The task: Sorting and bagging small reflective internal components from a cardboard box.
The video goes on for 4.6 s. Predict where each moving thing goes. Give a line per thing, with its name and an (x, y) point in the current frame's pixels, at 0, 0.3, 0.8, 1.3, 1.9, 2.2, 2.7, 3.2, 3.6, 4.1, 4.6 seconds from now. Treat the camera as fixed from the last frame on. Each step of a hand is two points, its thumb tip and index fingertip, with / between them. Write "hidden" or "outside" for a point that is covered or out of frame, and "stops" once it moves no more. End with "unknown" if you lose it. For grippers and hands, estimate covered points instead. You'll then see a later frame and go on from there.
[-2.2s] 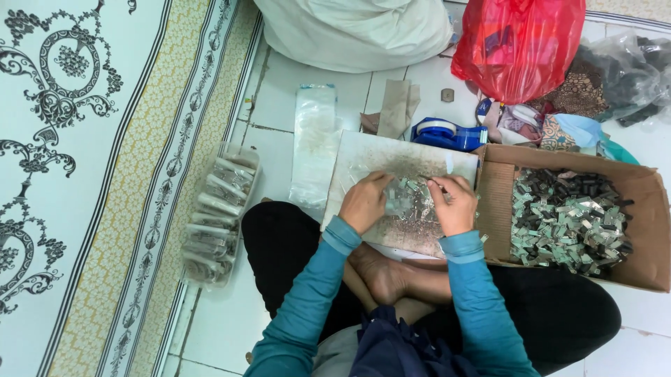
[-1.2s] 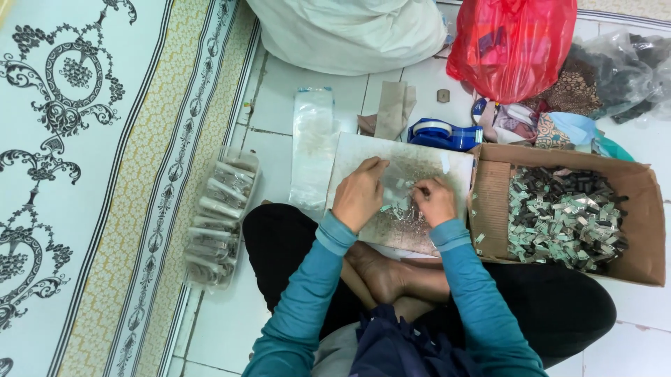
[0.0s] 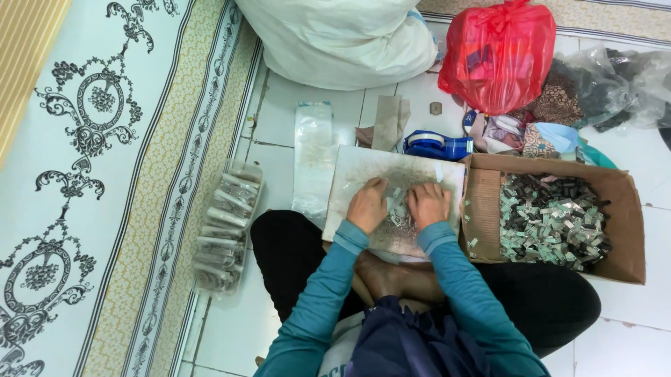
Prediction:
left hand: (385, 198)/(388, 180) (383, 198)/(388, 181) (368, 197)/(382, 167) (378, 193)/(384, 176) (372, 187)/(386, 158) (378, 196)/(384, 177) (364, 189)/(375, 157) (379, 202)/(385, 181) (381, 202)/(386, 179) (375, 196)/(389, 165) (382, 200)/(388, 176)
right hand: (410, 190)/(413, 189) (412, 183)/(407, 180) (401, 198)/(404, 189) (401, 179)/(401, 172) (393, 198)/(400, 192) (423, 178)/(425, 175) (392, 205)/(395, 198) (410, 201)/(415, 199) (412, 190)/(415, 185) (408, 212)/(413, 205) (398, 221)/(400, 216)

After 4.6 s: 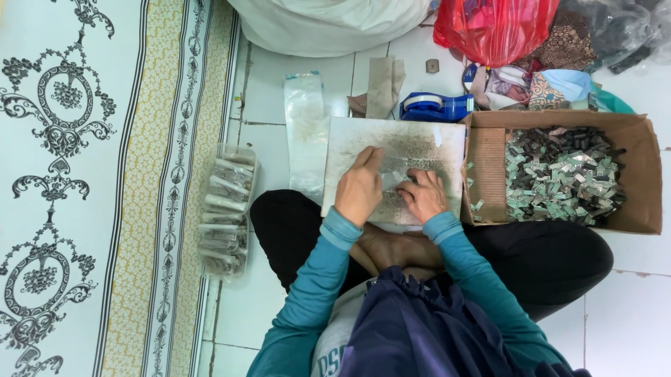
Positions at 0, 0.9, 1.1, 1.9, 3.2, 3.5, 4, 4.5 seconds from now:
small clear plastic bag: (391, 170) (397, 171) (383, 169) (377, 176) (379, 177) (393, 174) (395, 172) (382, 172)
left hand: (377, 174)/(382, 148) (380, 176)/(387, 149) (357, 174)/(366, 137) (388, 187)/(392, 165) (388, 188)/(394, 165) (376, 182)/(383, 154) (376, 178)/(387, 146) (389, 186)/(395, 162)
right hand: (399, 192)/(400, 187) (436, 161)/(431, 148) (436, 170)/(436, 160) (418, 168)/(422, 162) (417, 175)/(421, 168) (418, 171)/(416, 161) (422, 173)/(422, 167) (418, 169)/(415, 163)

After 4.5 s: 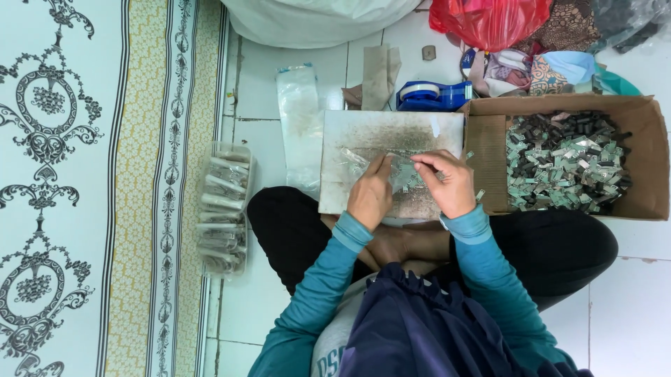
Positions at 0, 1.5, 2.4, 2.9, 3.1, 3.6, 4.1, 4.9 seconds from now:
left hand: (386, 182)/(391, 157) (386, 182)/(391, 158) (380, 176)/(383, 149) (357, 173)/(361, 137) (349, 179)/(353, 138) (383, 187)/(385, 161) (350, 180)/(353, 144) (383, 182)/(386, 155)
right hand: (415, 164)/(411, 157) (410, 171)/(411, 165) (430, 168)/(432, 162) (426, 161)/(425, 152) (428, 182)/(430, 166) (423, 167)/(426, 161) (402, 166)/(402, 160) (415, 154)/(418, 150)

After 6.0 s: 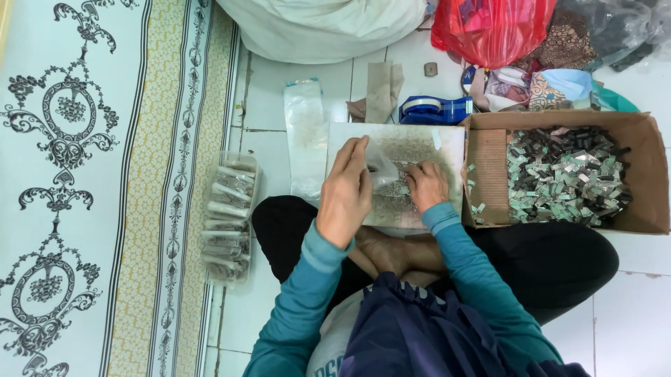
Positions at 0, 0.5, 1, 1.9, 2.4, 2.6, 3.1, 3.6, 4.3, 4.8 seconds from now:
small clear plastic bag: (380, 168) (389, 165) (385, 158) (392, 165) (386, 165) (387, 162) (390, 170) (385, 169) (393, 173) (400, 175)
small dark reflective component: hidden hidden hidden hidden hidden (415, 177) (426, 160) hidden hidden hidden
left hand: (362, 170)/(366, 135) (375, 169)/(378, 137) (368, 163)/(369, 122) (381, 170)/(384, 139) (371, 166)/(375, 136) (366, 166)/(369, 132) (374, 175)/(376, 145) (360, 172)/(363, 133) (371, 182)/(373, 143) (385, 183)/(390, 148)
right hand: (409, 176)/(407, 169) (413, 156)/(416, 148) (431, 173)/(434, 164) (409, 157)/(414, 149) (419, 165)/(424, 156) (409, 181)/(414, 168) (432, 159)/(436, 154) (415, 161)/(419, 155) (429, 169)/(429, 164) (427, 160)/(426, 150)

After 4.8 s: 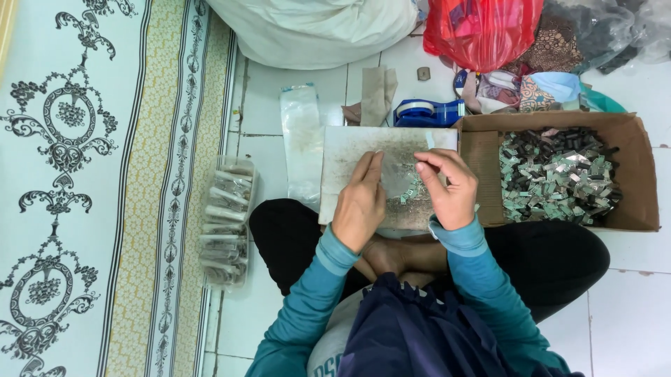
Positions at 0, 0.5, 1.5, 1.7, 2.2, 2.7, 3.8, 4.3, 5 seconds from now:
left hand: (378, 184)/(382, 150) (363, 181)/(364, 150) (378, 188)/(380, 159) (371, 187)/(375, 152) (367, 182)/(368, 154) (367, 185)/(368, 147) (368, 182)/(368, 153) (369, 185)/(372, 147) (371, 186)/(372, 147)
right hand: (418, 161)/(417, 152) (412, 189)/(416, 182) (406, 171)/(409, 165) (422, 163)/(423, 155) (417, 177)/(419, 167) (422, 173)/(423, 169) (417, 180)/(416, 166) (419, 179)/(424, 174) (413, 160)/(415, 151)

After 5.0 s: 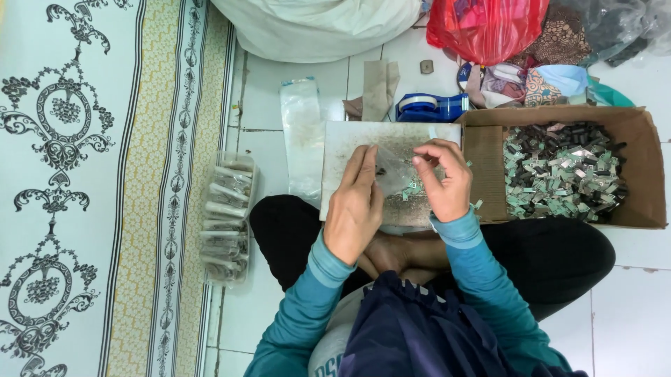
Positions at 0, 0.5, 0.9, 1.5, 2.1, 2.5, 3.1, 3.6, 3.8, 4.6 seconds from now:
small clear plastic bag: (391, 173) (385, 172) (393, 173) (391, 171) (387, 169) (393, 173) (393, 175) (386, 179) (388, 165) (400, 160)
left hand: (372, 184)/(373, 144) (371, 182)/(369, 150) (371, 184)/(374, 145) (374, 179)/(375, 144) (370, 174)/(372, 142) (372, 186)/(373, 143) (380, 183)/(380, 152) (373, 174)/(384, 160) (368, 172)/(380, 157) (376, 173)/(387, 139)
right hand: (415, 156)/(417, 147) (407, 181)/(410, 173) (416, 179)/(416, 173) (401, 159)/(406, 149) (414, 181)/(414, 173) (415, 185)/(418, 180) (407, 166)/(411, 160) (394, 167)/(393, 160) (405, 149)/(403, 142) (408, 179)/(414, 169)

